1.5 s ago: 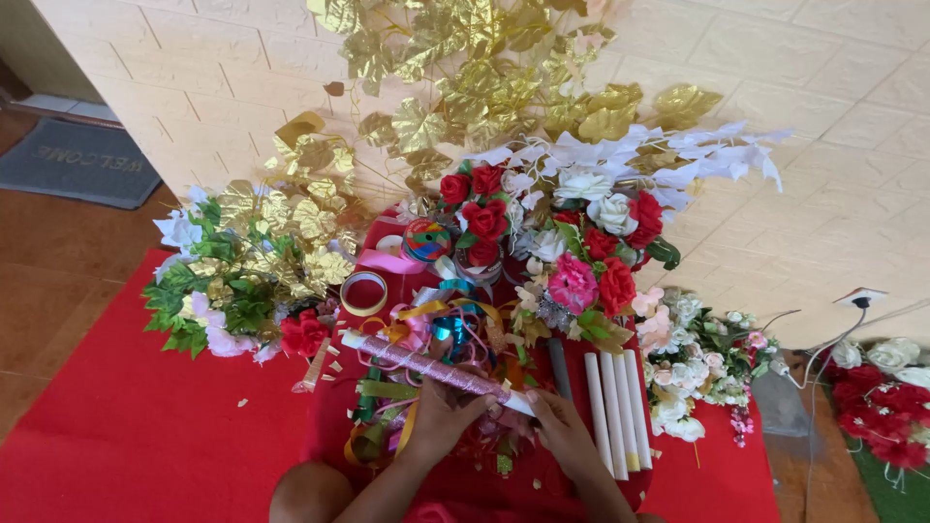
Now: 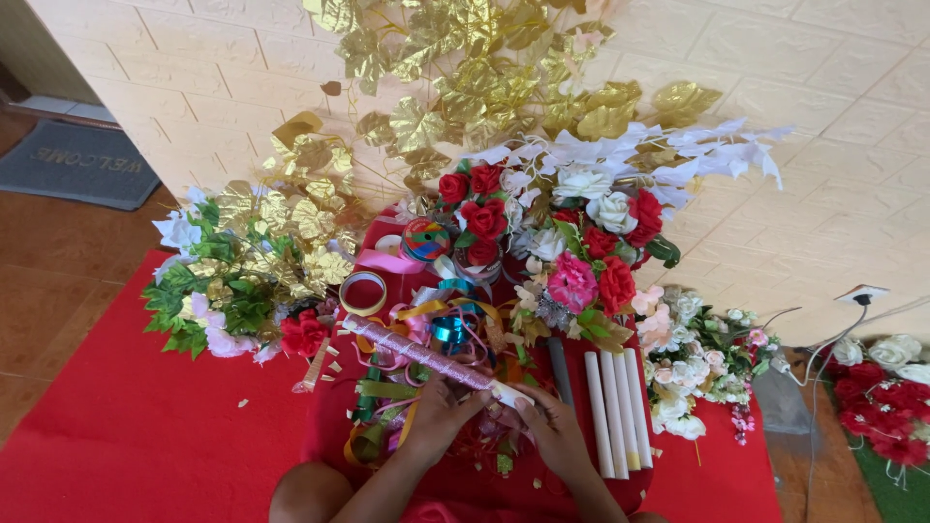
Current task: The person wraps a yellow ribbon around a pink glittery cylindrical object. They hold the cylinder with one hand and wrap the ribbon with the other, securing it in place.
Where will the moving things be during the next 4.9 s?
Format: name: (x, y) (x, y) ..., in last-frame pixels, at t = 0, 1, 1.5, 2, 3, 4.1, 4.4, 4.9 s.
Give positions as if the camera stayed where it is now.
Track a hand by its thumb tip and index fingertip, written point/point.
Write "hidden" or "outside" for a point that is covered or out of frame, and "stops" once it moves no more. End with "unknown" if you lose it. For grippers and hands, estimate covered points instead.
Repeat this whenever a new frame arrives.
pink glittery cylinder: (436, 362) (436, 363) (434, 366) (432, 353) (494, 357) (485, 364) stops
left hand: (488, 394)/(474, 363) (485, 393)/(439, 348) (484, 391)/(435, 345) (474, 383)/(450, 340) (449, 343)/(451, 307) (459, 351)/(462, 318) (471, 365)/(465, 312) (477, 362)/(471, 318)
right hand: (519, 404)/(510, 385) (505, 408)/(497, 387) (494, 416)/(492, 389) (491, 416)/(494, 389) (542, 396)/(522, 419) (531, 404)/(523, 401) stops

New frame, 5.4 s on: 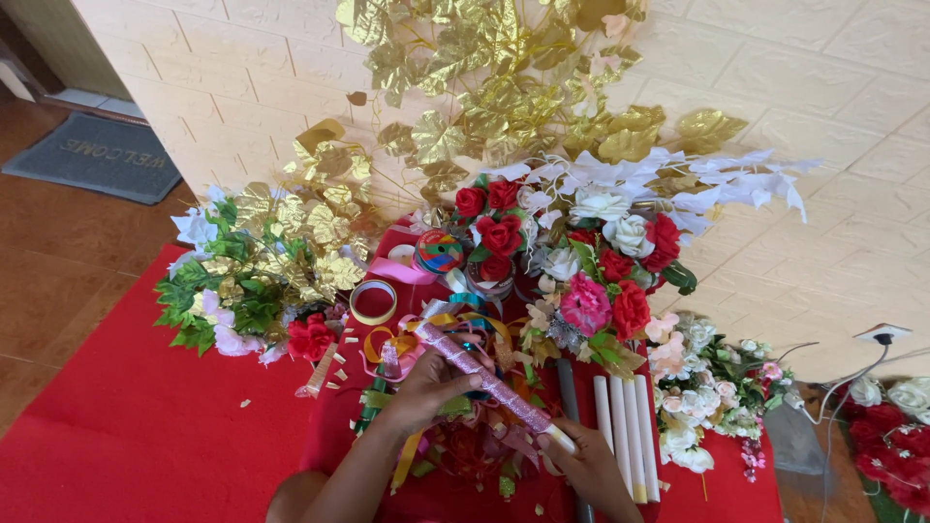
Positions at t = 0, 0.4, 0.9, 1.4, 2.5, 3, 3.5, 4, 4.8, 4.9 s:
pink glittery cylinder: (496, 386) (494, 387) (495, 387) (493, 393) (488, 394) (488, 386) (485, 394) (477, 400) stops
left hand: (481, 381)/(482, 342) (479, 376)/(481, 341) (498, 399)/(504, 374) (490, 403)/(496, 378) (497, 407)/(505, 382) (512, 421)/(520, 394) (505, 425)/(514, 404) (505, 435)/(515, 415) (519, 440)/(529, 423) (520, 442)/(530, 423)
right hand: (540, 434)/(529, 428) (539, 434)/(531, 429) (540, 435)/(530, 426) (539, 435)/(526, 427) (538, 437)/(524, 435) (537, 434)/(519, 434) (537, 437)/(525, 456) (535, 440)/(534, 468) stops

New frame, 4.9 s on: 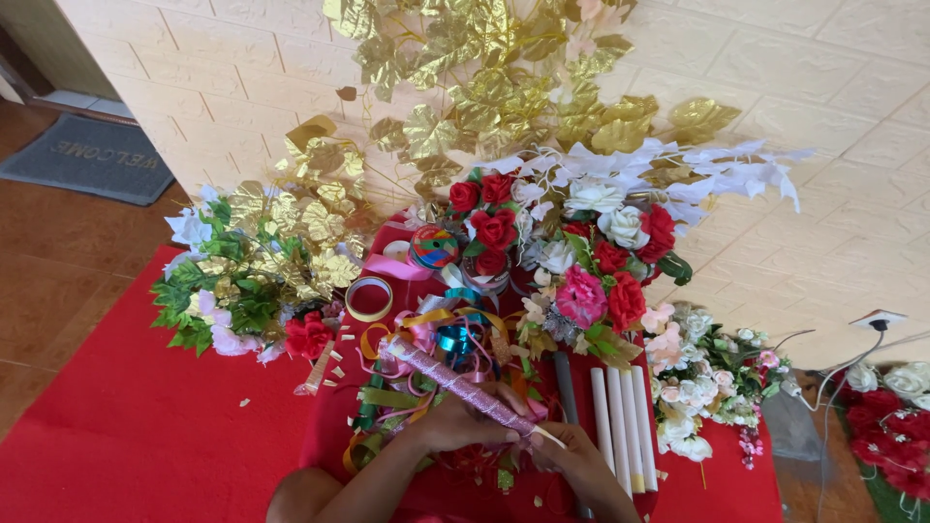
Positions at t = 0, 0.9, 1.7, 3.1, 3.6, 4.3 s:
pink glittery cylinder: (475, 394) (481, 389) (473, 401) (482, 391) (498, 369) (488, 373)
left hand: (517, 435)/(526, 416) (509, 422)/(524, 399) (506, 442)/(519, 418) (498, 416)/(507, 394) (483, 383)/(485, 338) (460, 353)/(471, 325)
right hand: (529, 433)/(530, 459) (535, 429)/(542, 457) (530, 436)/(529, 460) (543, 430)/(561, 464) (543, 418)/(532, 433) (552, 410)/(550, 461)

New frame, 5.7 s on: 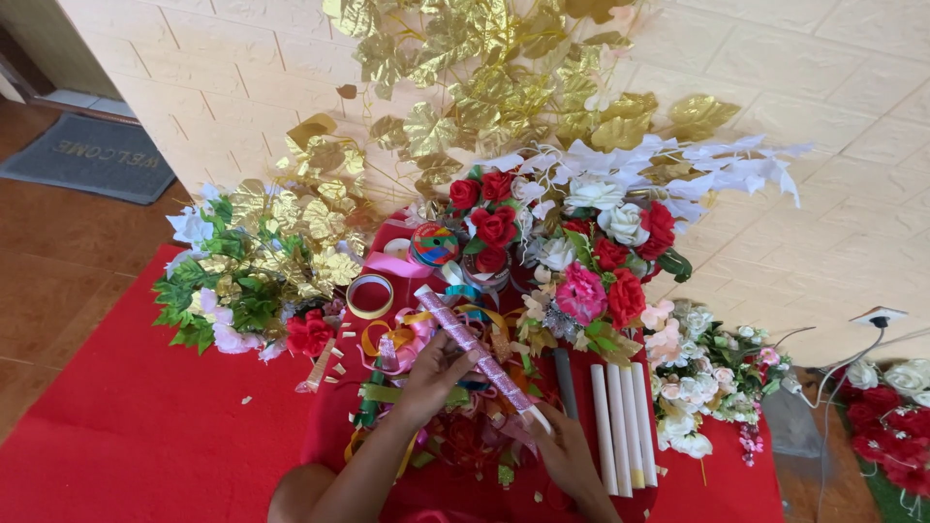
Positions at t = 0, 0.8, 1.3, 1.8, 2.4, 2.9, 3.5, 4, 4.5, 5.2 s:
pink glittery cylinder: (484, 360) (463, 359) (448, 373) (390, 308) (396, 334) (375, 324) (413, 333) (418, 337) (416, 334) (426, 344)
yellow ribbon: (407, 452) (407, 452) (407, 452) (407, 452) (407, 452) (407, 452) (407, 452) (407, 452) (407, 452) (466, 391)
olive green ribbon: (381, 394) (381, 394) (381, 394) (381, 394) (381, 394) (381, 394) (438, 363) (511, 329) (498, 336) (498, 336)
left hand: (475, 355)/(476, 340) (467, 350)/(473, 327) (464, 361)/(469, 343) (405, 288)/(402, 285) (415, 318)/(413, 313) (396, 310)/(391, 310) (441, 320)/(435, 315) (447, 329)/(443, 326) (442, 327)/(440, 322) (457, 340)/(453, 334)
right hand: (526, 413)/(514, 397) (507, 429)/(499, 412) (491, 451)/(486, 409) (519, 387)/(531, 352) (450, 409)/(445, 391) (461, 409)/(460, 401) (477, 399)/(472, 374) (575, 357)/(582, 335) (450, 448)/(437, 427) (478, 397)/(475, 391)

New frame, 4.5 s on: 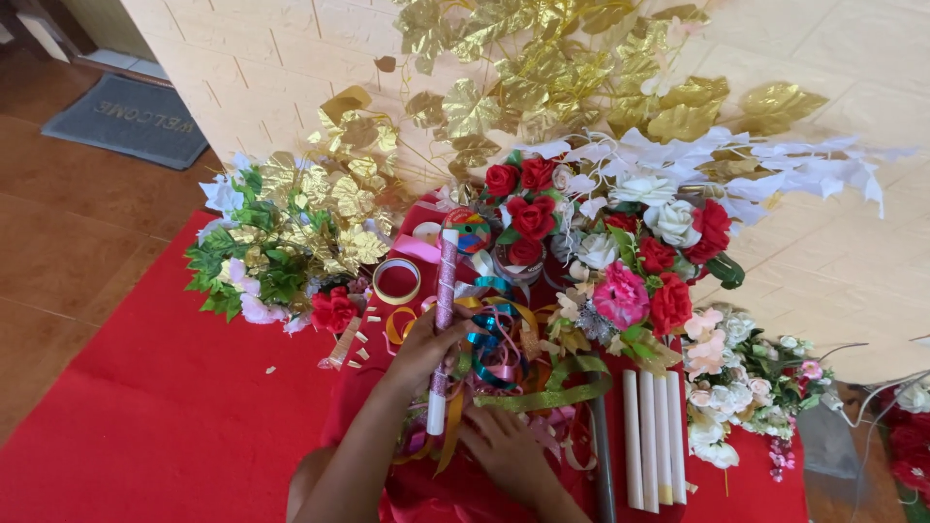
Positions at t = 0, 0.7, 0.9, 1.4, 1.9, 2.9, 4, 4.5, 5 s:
pink glittery cylinder: (443, 331) (454, 343) (464, 351) (483, 372) (484, 375) (480, 362) (504, 371) (502, 370) (489, 359)
yellow ribbon: (453, 421) (494, 395) (503, 395) (534, 388) (532, 389) (640, 379) (552, 434) (545, 418) (556, 421)
left hand: (471, 325)/(469, 320) (487, 342)/(483, 333) (497, 357)/(494, 344) (515, 392)/(519, 373) (514, 397)/(517, 379) (509, 377)/(506, 363) (529, 400)/(534, 364) (533, 397)/(535, 365) (521, 375)/(516, 354)
right hand: (471, 447)/(458, 425) (505, 402)/(502, 394) (510, 400)/(504, 400) (542, 386)/(534, 389) (553, 386)/(545, 390) (754, 387)/(749, 388) (567, 383)/(560, 392) (550, 390)/(559, 399) (560, 380)/(566, 391)

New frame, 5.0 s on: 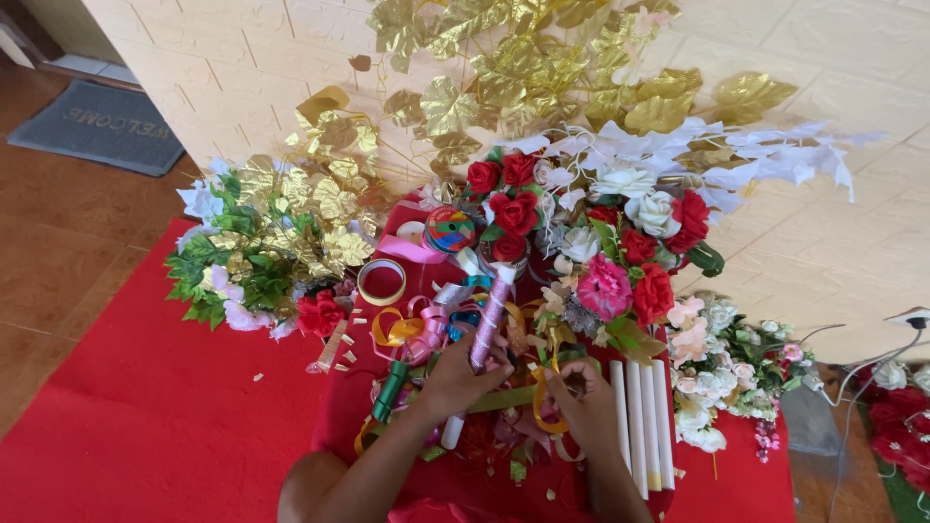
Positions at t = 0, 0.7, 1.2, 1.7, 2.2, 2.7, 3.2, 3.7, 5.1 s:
pink glittery cylinder: (478, 356) (481, 365) (482, 366) (487, 368) (487, 368) (505, 390) (511, 392) (519, 398) (509, 419)
yellow ribbon: (546, 414) (532, 377) (521, 366) (521, 377) (536, 398) (548, 410) stops
left hand: (510, 370)/(505, 349) (517, 365)/(504, 355) (517, 371)/(506, 358) (523, 376)/(511, 365) (510, 361)/(498, 333) (521, 384)/(531, 358) (523, 376)/(535, 375) (537, 396)/(538, 383) (542, 402)/(534, 350)
right hand: (548, 374)/(555, 384) (544, 376)/(551, 378) (509, 395)/(521, 385) (524, 378)/(525, 377) (553, 370)/(551, 373) (598, 358)/(590, 359) (603, 357)/(593, 358) (587, 350)/(576, 357) (569, 355)/(573, 336)

